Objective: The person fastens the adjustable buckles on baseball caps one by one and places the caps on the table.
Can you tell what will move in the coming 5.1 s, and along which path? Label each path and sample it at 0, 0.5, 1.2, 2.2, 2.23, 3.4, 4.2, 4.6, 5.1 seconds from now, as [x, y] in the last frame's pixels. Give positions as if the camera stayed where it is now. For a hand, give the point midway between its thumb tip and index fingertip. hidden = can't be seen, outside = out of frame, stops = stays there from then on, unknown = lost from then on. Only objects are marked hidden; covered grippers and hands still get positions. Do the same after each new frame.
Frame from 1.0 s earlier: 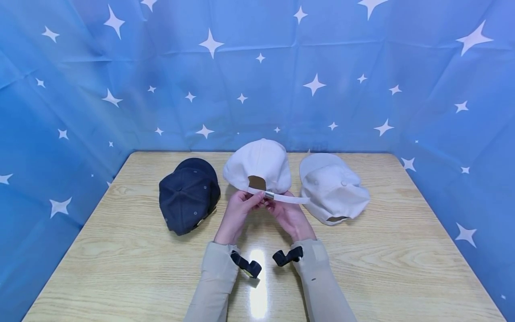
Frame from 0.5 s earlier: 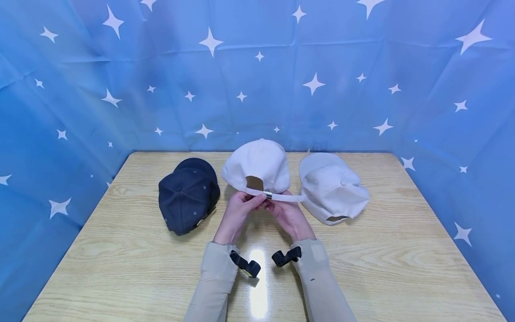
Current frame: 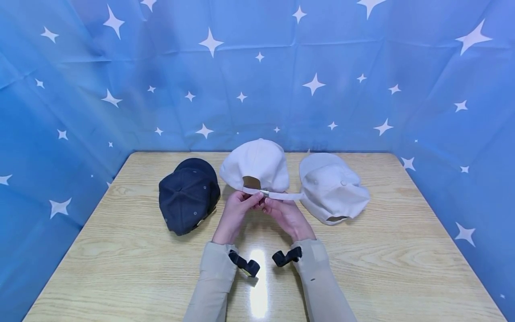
white baseball cap with black lettering: [256, 165] [256, 167] [254, 172] [252, 175] [252, 175] [254, 176] [255, 174] [258, 179] [265, 188]
left hand: [268, 196] [267, 196] [266, 199] [265, 201] [265, 201] [263, 200] [250, 188] [237, 184] [244, 183]
right hand: [270, 199] [271, 197] [270, 199] [268, 201] [268, 201] [270, 198] [288, 183] [294, 181] [300, 180]

